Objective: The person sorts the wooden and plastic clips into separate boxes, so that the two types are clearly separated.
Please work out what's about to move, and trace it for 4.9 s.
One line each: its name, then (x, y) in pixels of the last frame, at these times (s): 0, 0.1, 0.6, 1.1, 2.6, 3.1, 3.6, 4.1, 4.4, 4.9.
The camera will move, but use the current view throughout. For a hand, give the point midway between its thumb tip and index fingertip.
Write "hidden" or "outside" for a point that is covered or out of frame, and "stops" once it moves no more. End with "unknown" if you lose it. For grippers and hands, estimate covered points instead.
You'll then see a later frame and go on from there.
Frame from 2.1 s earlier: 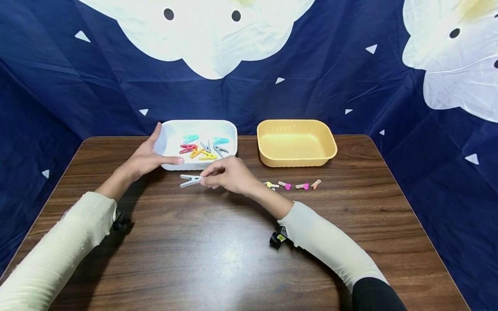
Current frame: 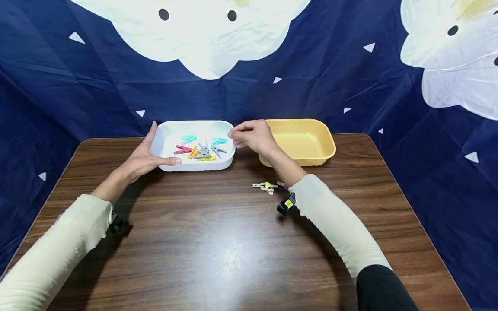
left hand: (159, 140) (158, 139) (148, 132) (139, 138) (170, 196) (206, 198) (232, 184) (248, 187) stops
right hand: (222, 134) (226, 133) (241, 127) (263, 123) (321, 133) (315, 134) (314, 136) stops

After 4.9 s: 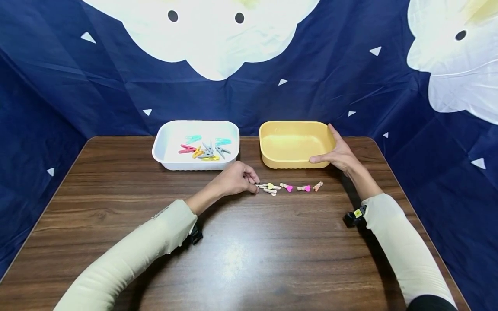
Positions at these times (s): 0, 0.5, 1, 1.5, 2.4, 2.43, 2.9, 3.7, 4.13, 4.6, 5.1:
wooden clip with white heart: (261, 186) (263, 185) (263, 183) (271, 177) (281, 153) (282, 152) (288, 143) (302, 131) (295, 153) stops
left hand: (252, 189) (251, 188) (251, 186) (260, 180) (270, 154) (270, 154) (277, 144) (292, 133) (294, 133) (300, 138) (307, 146)

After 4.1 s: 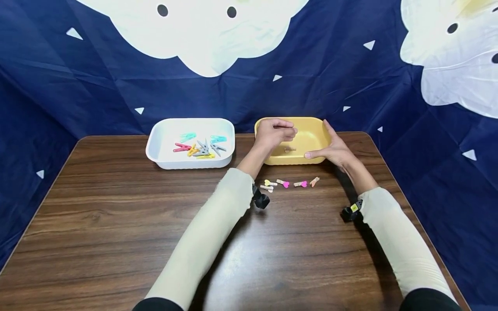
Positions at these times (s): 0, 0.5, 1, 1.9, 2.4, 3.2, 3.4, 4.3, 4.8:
left hand: (289, 129) (296, 135) (303, 142) (293, 165) (282, 173) (262, 181) (258, 184) (256, 191) (256, 186)

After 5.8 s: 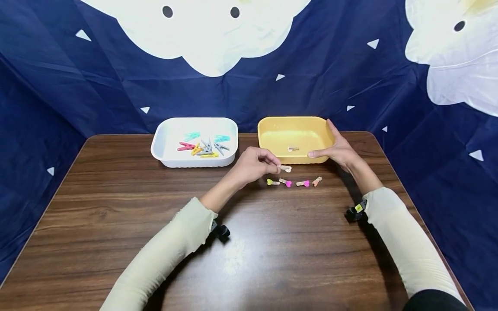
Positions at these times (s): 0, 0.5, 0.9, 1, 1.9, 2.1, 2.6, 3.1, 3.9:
wooden clip with white heart: (285, 168) (291, 155) (292, 145) (292, 141) (292, 129) (292, 144) stops
left hand: (274, 169) (280, 155) (281, 144) (281, 142) (281, 130) (281, 130) (286, 133) (290, 143) (290, 160)

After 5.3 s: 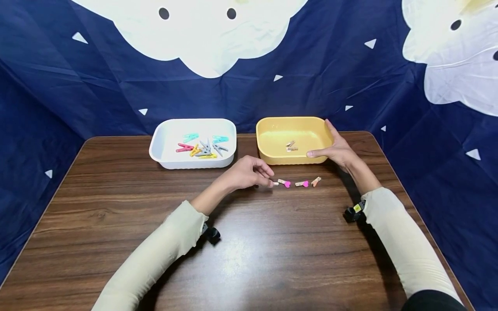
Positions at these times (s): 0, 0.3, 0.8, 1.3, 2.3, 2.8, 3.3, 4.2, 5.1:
wooden clip with yellow heart: (274, 183) (274, 183) (274, 183) (272, 183) (274, 179) (278, 170) (283, 156) (285, 142) (286, 133)
left hand: (266, 181) (262, 182) (262, 186) (262, 187) (264, 181) (269, 173) (273, 159) (275, 144) (277, 135)

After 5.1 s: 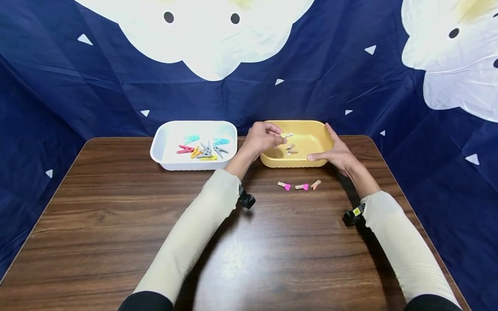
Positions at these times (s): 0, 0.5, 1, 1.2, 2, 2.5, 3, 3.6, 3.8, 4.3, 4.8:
wooden clip with yellow heart: (287, 136) (285, 146) stops
left hand: (278, 138) (277, 136) (281, 139) (285, 143) (296, 168) (292, 181) (284, 189) (277, 187) stops

